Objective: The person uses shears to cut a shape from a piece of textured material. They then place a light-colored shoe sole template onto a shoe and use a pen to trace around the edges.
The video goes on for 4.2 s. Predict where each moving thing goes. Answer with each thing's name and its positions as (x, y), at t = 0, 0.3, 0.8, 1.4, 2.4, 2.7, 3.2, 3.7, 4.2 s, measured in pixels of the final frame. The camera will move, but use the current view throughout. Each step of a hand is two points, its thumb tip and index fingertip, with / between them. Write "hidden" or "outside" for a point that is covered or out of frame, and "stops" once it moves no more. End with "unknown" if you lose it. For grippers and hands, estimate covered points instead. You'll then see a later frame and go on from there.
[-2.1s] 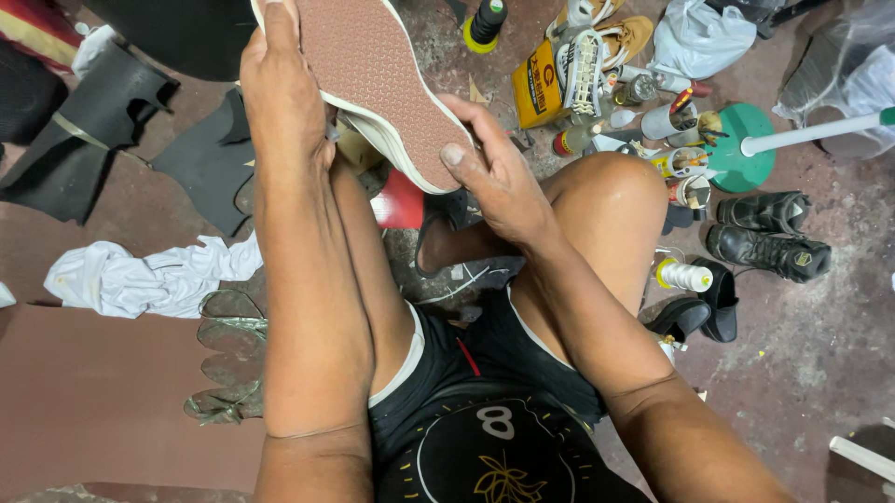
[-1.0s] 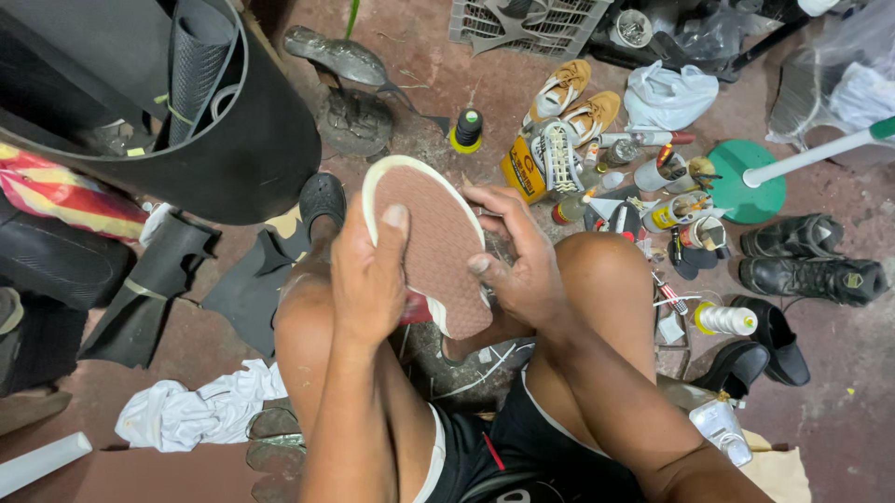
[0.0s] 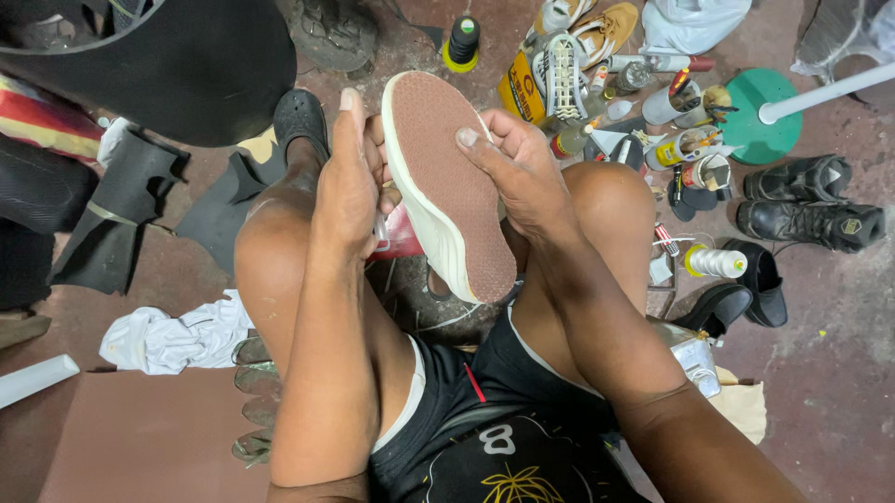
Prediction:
light-colored sneaker with white midsole: (424, 210) (432, 203) (416, 192) (414, 180) (391, 164) (370, 146) (347, 131) (338, 130) (337, 117)
pinkish-brown sole cutout: (450, 184) (449, 179) (428, 180) (425, 170) (400, 152) (378, 134) (345, 120) (327, 114) (321, 114)
left hand: (344, 98)/(424, 119) (430, 140)/(430, 111) (401, 146)/(409, 117) (413, 150)/(406, 98) (362, 116)/(364, 89) (327, 103)/(338, 84) (283, 92)/(294, 66) (260, 91)/(268, 63) (247, 96)/(259, 67)
right hand: (465, 138)/(459, 137) (462, 142)/(461, 133) (490, 160)/(447, 120) (466, 182)/(455, 118) (470, 158)/(456, 134) (463, 185)/(450, 143) (433, 187)/(416, 124) (404, 209)/(425, 130) (422, 197)/(423, 140)

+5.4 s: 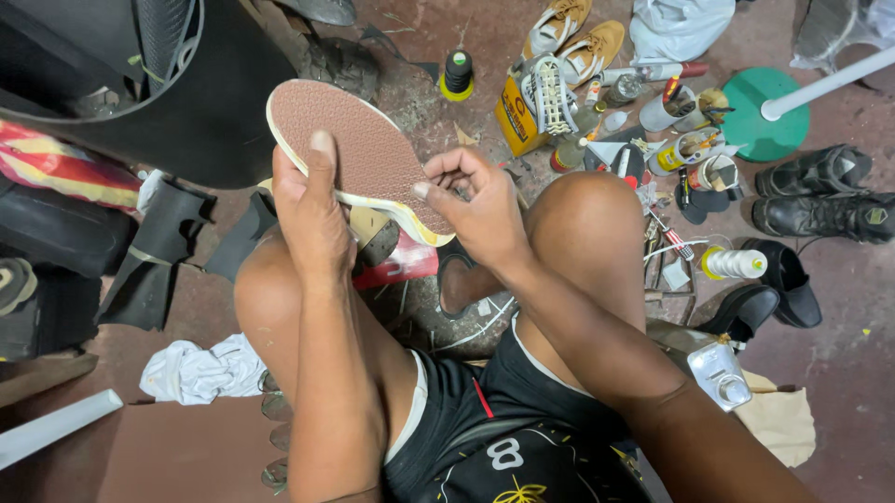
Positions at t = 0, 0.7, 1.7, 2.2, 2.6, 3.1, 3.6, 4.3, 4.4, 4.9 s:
light-colored sneaker with white midsole: (364, 189) (362, 264) hidden hidden (388, 211) stops
pinkish-brown sole cutout: (364, 156) (369, 193) (310, 117) (330, 131) (333, 136) (337, 141) (383, 164) (429, 236) stops
black pen: hidden hidden hidden hidden (533, 232) (533, 232) (539, 236) (541, 181) (530, 186) (507, 188)
left hand: (310, 140)/(315, 120) (294, 181)/(340, 193) (302, 151)/(324, 131) (328, 167)/(341, 168) unknown
right hand: (418, 191)/(427, 175) (440, 193)/(436, 183) (389, 250)/(374, 234) (559, 209)/(558, 201) (558, 287)/(561, 296) (523, 244)/(534, 242) (523, 256)/(534, 257) (514, 219)/(521, 207) (502, 224)/(507, 210) (485, 223)/(481, 211)

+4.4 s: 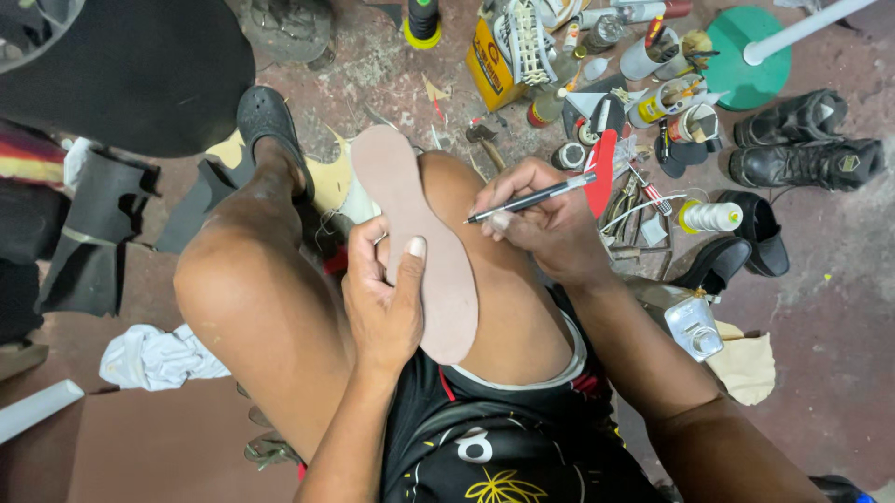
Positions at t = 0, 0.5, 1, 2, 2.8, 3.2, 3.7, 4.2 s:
pinkish-brown sole cutout: (415, 240) (416, 234) (412, 231) (419, 221) (416, 223) stops
black pen: (530, 198) (503, 200) (492, 203) (509, 189) (515, 202) (525, 213) (527, 222) (538, 241)
right hand: (494, 221)/(499, 202) (474, 219)/(470, 205) (459, 223)/(460, 209) (471, 211)/(469, 194) (468, 220)/(471, 208) (473, 226)/(480, 216) (481, 233)/(484, 223) (488, 246)/(493, 235)

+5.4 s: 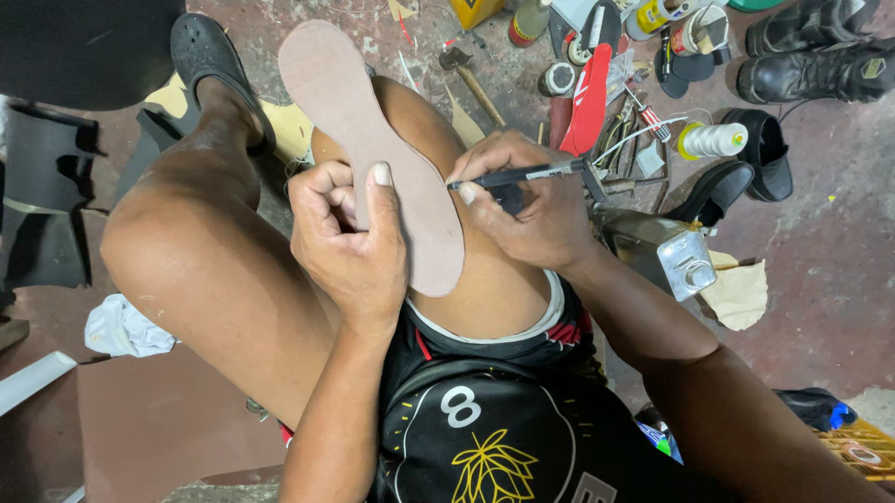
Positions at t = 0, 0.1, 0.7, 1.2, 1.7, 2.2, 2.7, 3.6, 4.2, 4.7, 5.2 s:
pinkish-brown sole cutout: (375, 156) (376, 157) (368, 154) (369, 152) (374, 157) (373, 156) (367, 149) (358, 149) (381, 159) (378, 157) (364, 162)
black pen: (516, 175) (518, 178) (519, 195) (511, 169) (487, 133) (485, 133) (505, 164) (529, 179) (496, 144) (480, 123) (516, 51)
left hand: (379, 168)/(354, 181) (379, 167)/(353, 181) (373, 166)/(347, 180) (373, 166)/(348, 177) (373, 166)/(351, 175) (375, 167)/(353, 176) (370, 164)/(345, 175) (364, 164)/(338, 173) (383, 173)/(351, 162) (379, 171)/(347, 159) (364, 176)/(340, 173)
right hand: (467, 187)/(469, 177) (471, 192)/(473, 179) (475, 205)/(478, 197) (463, 186)/(463, 170) (437, 156)/(438, 141) (434, 156)/(436, 142) (455, 179)/(458, 165) (476, 203)/(486, 182) (445, 163)/(448, 147) (429, 147)/(429, 127) (475, 60)/(476, 51)

